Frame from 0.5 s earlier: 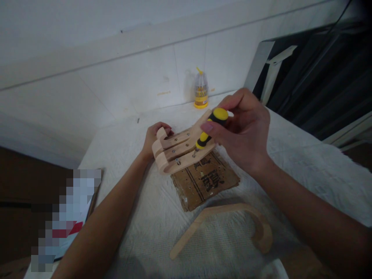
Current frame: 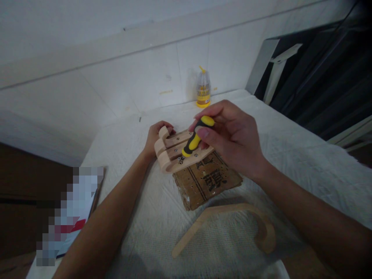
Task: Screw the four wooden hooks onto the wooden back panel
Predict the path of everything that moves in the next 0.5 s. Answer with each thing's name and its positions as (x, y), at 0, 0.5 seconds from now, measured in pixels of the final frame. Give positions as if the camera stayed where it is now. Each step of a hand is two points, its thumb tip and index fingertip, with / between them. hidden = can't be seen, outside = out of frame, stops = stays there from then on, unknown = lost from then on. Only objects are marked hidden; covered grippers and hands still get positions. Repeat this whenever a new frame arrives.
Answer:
yellow and black screwdriver: (195, 139) (203, 132)
right hand: (191, 130)/(200, 126) (205, 117)/(212, 114)

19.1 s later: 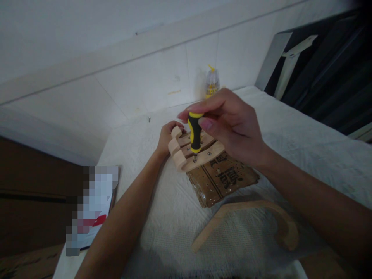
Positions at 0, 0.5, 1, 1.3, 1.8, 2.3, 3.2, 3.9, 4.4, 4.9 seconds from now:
yellow and black screwdriver: (195, 135) (203, 136) (203, 136) (202, 136) (197, 134) (185, 135) (190, 133) (187, 133) stops
right hand: (201, 123)/(196, 119) (196, 130)/(216, 121) (195, 130)/(217, 120) (192, 128)/(209, 124) (219, 106)/(199, 126) (256, 93)/(254, 98) (232, 117)/(235, 119) (230, 119)/(232, 121) stops

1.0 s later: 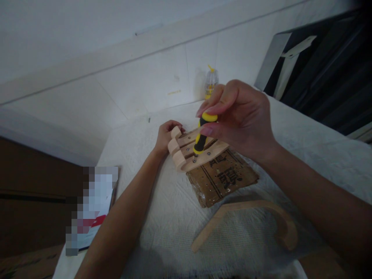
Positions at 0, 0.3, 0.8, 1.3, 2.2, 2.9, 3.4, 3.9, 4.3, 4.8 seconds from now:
yellow and black screwdriver: (202, 136) (202, 137) (196, 135) (185, 135) (190, 133) (187, 133) (184, 133) (186, 133) (189, 133) (192, 132)
left hand: (184, 128)/(181, 128) (178, 109)/(176, 112) (203, 104)/(198, 111) (197, 137)/(194, 122) (200, 132)/(193, 117) (201, 128)/(193, 123) (191, 129)/(185, 117) (190, 128)/(194, 118) (206, 126)/(195, 122) (201, 128)/(204, 119)
right hand: (195, 131)/(217, 120) (192, 128)/(209, 124) (219, 107)/(198, 127) (255, 94)/(253, 99) (232, 117)/(234, 120) (230, 119)/(232, 122) (228, 120)/(231, 123) (229, 121)/(231, 123) stops

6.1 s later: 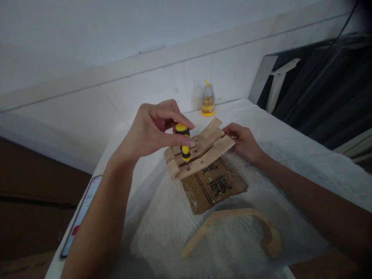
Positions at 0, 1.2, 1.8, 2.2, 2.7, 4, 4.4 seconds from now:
left hand: (196, 148)/(193, 132) (191, 137)/(193, 134) (191, 141)/(187, 135) (194, 126)/(184, 126) (190, 136)/(179, 127) (191, 141)/(185, 129) (185, 142)/(189, 131)
right hand: (221, 137)/(221, 137) (220, 140)/(220, 139) (222, 142)/(221, 141) (222, 143)/(221, 142) (222, 144)/(222, 143) (220, 145)/(220, 146) (221, 139)/(221, 139)

